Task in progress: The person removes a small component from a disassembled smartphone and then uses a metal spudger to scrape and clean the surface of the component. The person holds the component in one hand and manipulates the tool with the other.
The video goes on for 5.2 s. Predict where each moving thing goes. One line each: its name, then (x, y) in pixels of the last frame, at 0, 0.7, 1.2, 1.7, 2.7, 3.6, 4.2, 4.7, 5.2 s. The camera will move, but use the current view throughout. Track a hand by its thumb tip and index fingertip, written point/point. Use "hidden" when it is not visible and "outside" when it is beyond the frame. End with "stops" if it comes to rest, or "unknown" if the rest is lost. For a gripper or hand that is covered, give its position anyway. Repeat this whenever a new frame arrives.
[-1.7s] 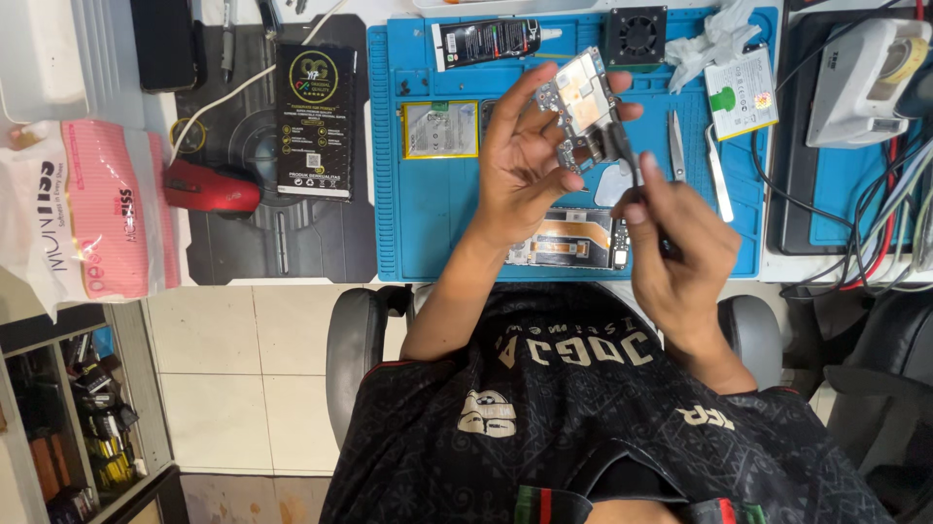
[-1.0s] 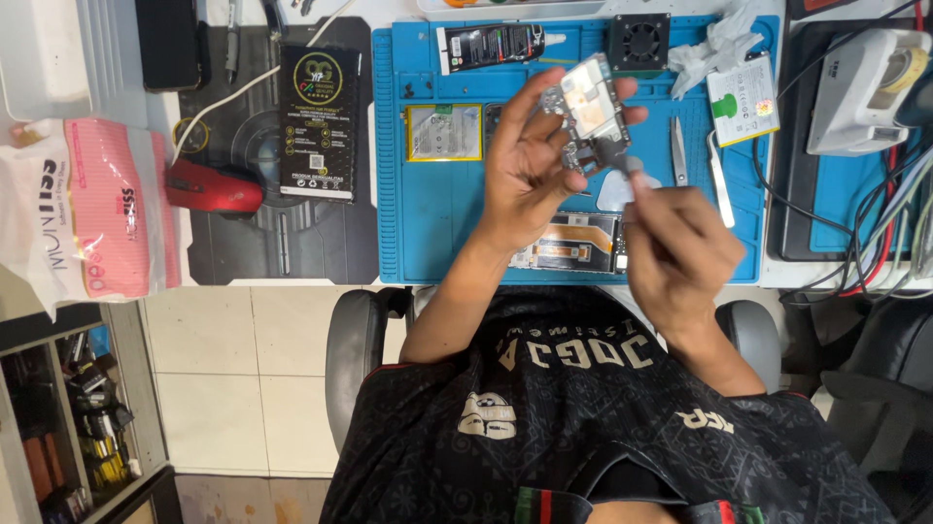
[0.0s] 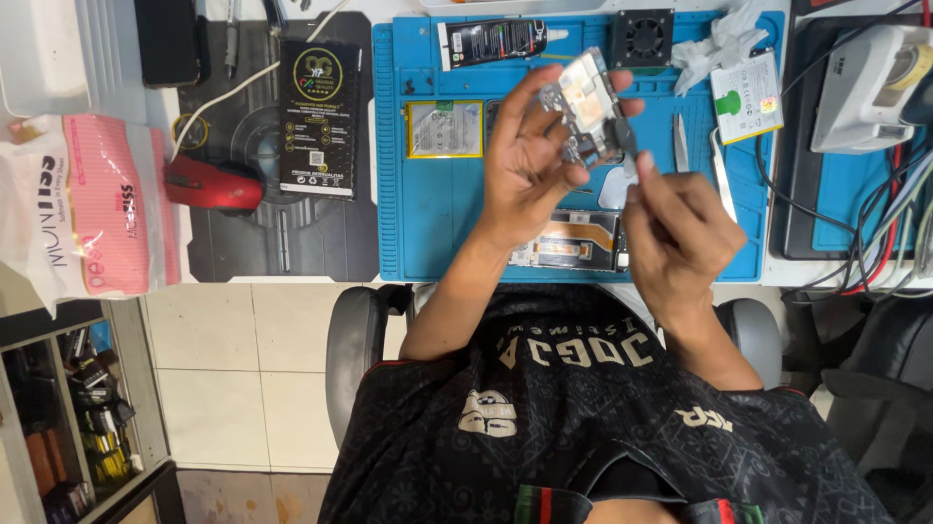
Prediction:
smartphone circuit board: (586, 106) (583, 116) (581, 114) (587, 115) (600, 150) stops
black cleaning brush: (631, 150) (612, 171) (621, 166) (635, 160) (634, 150) (646, 145) (644, 129) stops
left hand: (585, 182)/(557, 76) (588, 194)/(551, 90) (589, 193)/(551, 93) (585, 192)/(565, 76) (548, 182)/(607, 118) (540, 156)/(610, 117) (548, 150)/(616, 117) stops
right hand: (639, 188)/(650, 158) (627, 207)/(634, 180) (630, 205)/(637, 177) (642, 198)/(653, 171) (655, 181)/(647, 167) (667, 166)/(667, 147) (649, 176)/(651, 148) (644, 175)/(645, 151) (640, 171)/(639, 149)

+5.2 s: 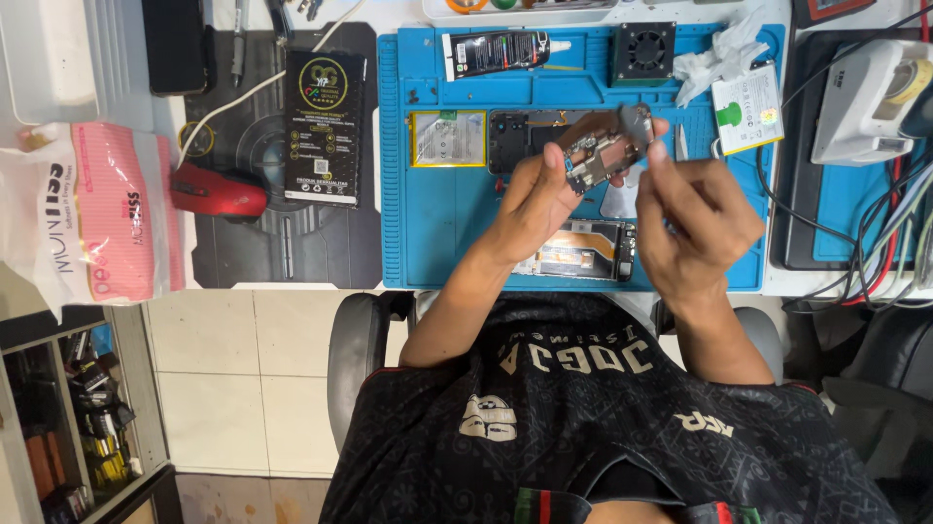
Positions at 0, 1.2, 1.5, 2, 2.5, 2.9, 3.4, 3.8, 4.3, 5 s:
smartphone circuit board: (605, 154) (603, 148) (610, 150) (607, 147) (611, 138) (602, 128) (595, 132) (601, 137) (597, 129) (582, 117)
black cleaning brush: (646, 138) (646, 132) (645, 148) (628, 159) (607, 165) (587, 161) (622, 126) (627, 144) (623, 160) (630, 140)
left hand: (551, 147)/(623, 121) (550, 148)/(629, 124) (554, 142)/(631, 125) (553, 141)/(626, 118) (554, 149)/(617, 109) (543, 136)/(612, 110) (539, 135)/(611, 111) (539, 139)/(613, 117) (531, 133)/(612, 113) (523, 128)/(596, 101)
right hand: (641, 175)/(640, 152) (648, 172)/(653, 144) (637, 178)/(637, 154) (631, 190)/(631, 167) (623, 202)/(624, 165) (621, 207)/(612, 174) (646, 168)/(647, 134) (639, 169)/(644, 142) (632, 182)/(635, 154) (632, 184)/(637, 155)

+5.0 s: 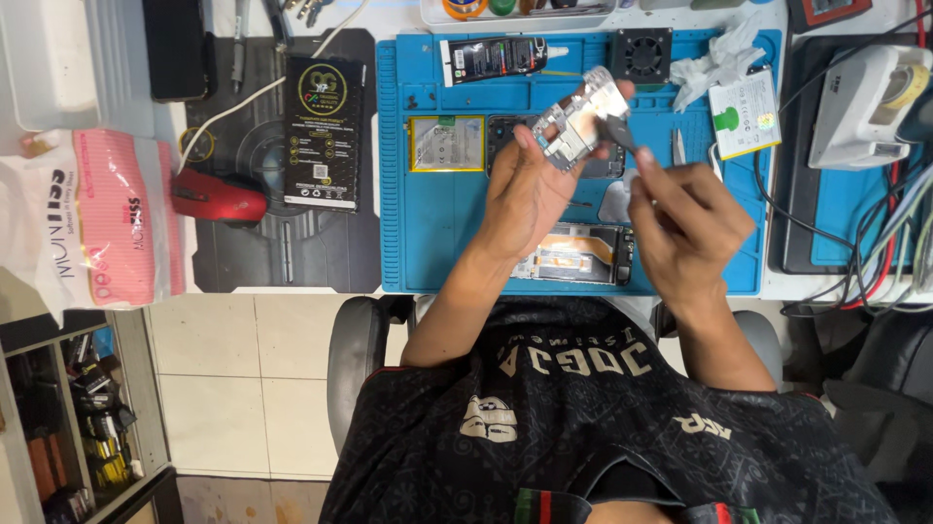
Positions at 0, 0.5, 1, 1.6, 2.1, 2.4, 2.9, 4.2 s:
smartphone circuit board: (580, 119) (583, 117) (590, 119) (581, 113) (582, 118) (582, 120) (587, 127) (603, 145)
black cleaning brush: (628, 143) (591, 173) (584, 165) (622, 162) (628, 145) (656, 127) (659, 129) (647, 128)
left hand: (522, 131)/(594, 104) (528, 133)/(596, 99) (531, 131)/(602, 104) (521, 124)/(592, 103) (519, 121)/(600, 99) (525, 126)/(602, 103) (532, 134)/(610, 110) (556, 149)/(620, 120)
right hand: (630, 186)/(635, 157) (617, 217)/(611, 181) (611, 213)/(603, 175) (650, 202)/(645, 167) (654, 182)/(652, 153) (665, 175)/(671, 145) (667, 169)/(672, 145) (644, 170)/(648, 143)

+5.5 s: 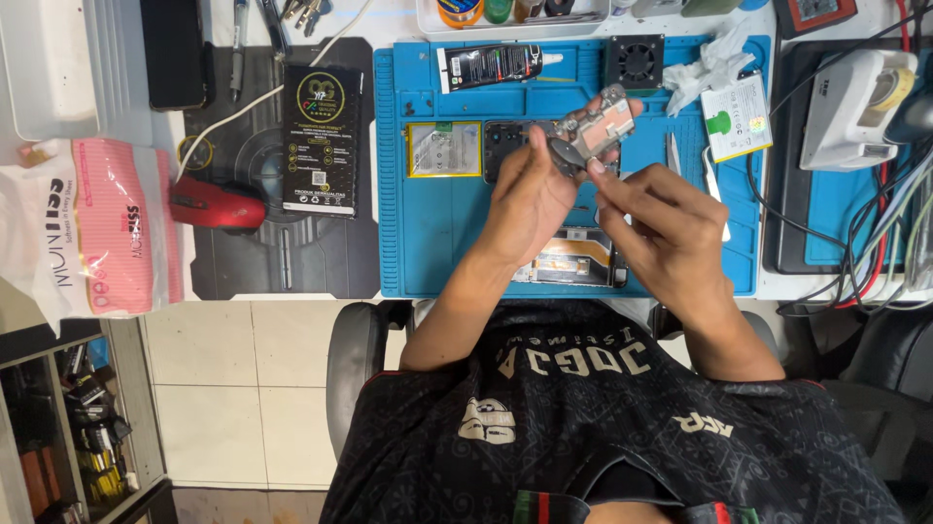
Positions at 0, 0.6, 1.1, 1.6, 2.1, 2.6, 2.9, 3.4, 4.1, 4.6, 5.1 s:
black cleaning brush: (580, 162) (592, 178) (620, 144) (648, 126) (658, 128) (654, 135) (662, 135) (661, 132) (629, 132) (584, 174) (671, 146)
left hand: (534, 131)/(602, 111) (525, 123)/(592, 101) (518, 118)/(594, 97) (520, 121)/(595, 98) (517, 120)/(593, 99) (518, 123)/(597, 103) (512, 119)/(592, 106) (519, 128)/(596, 103) (523, 129)/(583, 90) (524, 129)/(581, 81) (564, 143)/(576, 85)
right hand: (606, 200)/(601, 161) (621, 211)/(615, 172) (636, 185)/(638, 157) (652, 172)/(657, 141) (658, 168)/(663, 142) (655, 174)/(662, 147) (654, 170)/(663, 145) (657, 169)/(665, 145) (644, 170)/(648, 141) (604, 202)/(601, 177) (614, 190)/(681, 127)

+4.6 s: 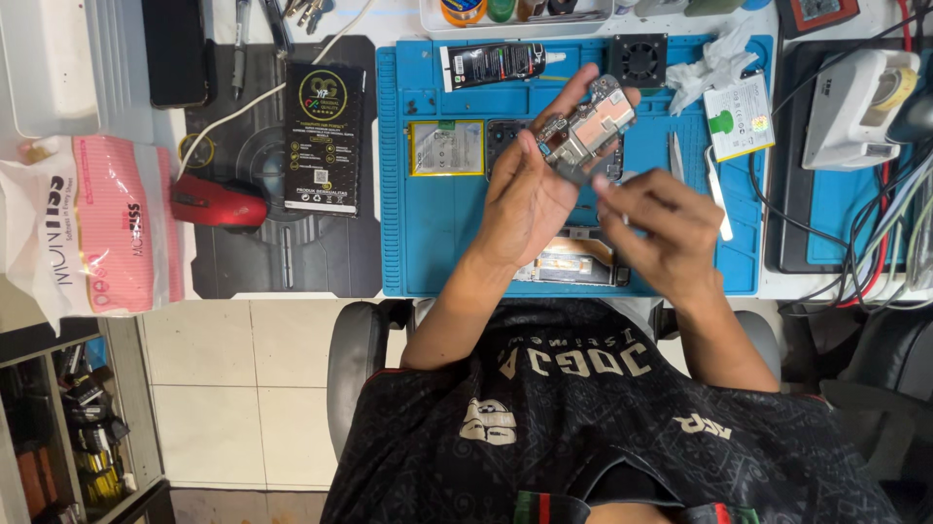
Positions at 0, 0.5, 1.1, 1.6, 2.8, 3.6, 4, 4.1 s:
black cleaning brush: (586, 176) (673, 149) (683, 79) hidden (658, 108) (605, 176) (605, 178) (581, 190)
left hand: (526, 131)/(583, 84) (566, 145)/(578, 87) (570, 143)/(581, 130) (542, 136)/(576, 128) (555, 160)/(598, 136) (559, 193)/(597, 101) (551, 198)/(593, 105) (551, 198)/(592, 105)
right hand: (605, 204)/(603, 178) (616, 192)/(683, 129) (678, 103)/(661, 101) (743, 15)/(732, 5) (636, 140)/(665, 79) (626, 206)/(620, 177) (619, 215)/(610, 185) (617, 217)/(606, 186)

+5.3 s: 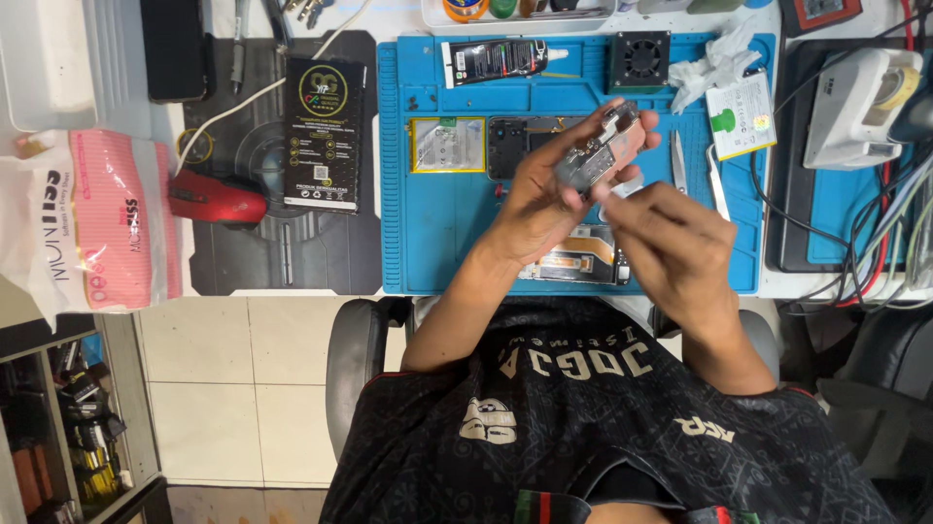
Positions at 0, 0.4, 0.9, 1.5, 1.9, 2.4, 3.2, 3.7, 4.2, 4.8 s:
black cleaning brush: (585, 185) (604, 159) (621, 164) (637, 165) (686, 142) (679, 149) (645, 170) (664, 163) (659, 156) (652, 157)
left hand: (566, 198)/(607, 111) (565, 201)/(612, 112) (560, 202)/(605, 122) (552, 203)/(614, 134) (561, 208)/(628, 144) (554, 202)/(624, 148) (554, 188)/(612, 127) (561, 187)/(613, 115) (560, 197)/(611, 114) (562, 193)/(607, 104)
right hand: (612, 206)/(605, 176) (624, 200)/(617, 174) (638, 194)/(635, 167) (658, 198)/(659, 169) (689, 177)/(689, 149) (696, 178)/(695, 150) (674, 191)/(679, 163) (669, 189)/(681, 164) (670, 191)/(678, 167) (656, 198)/(659, 170)

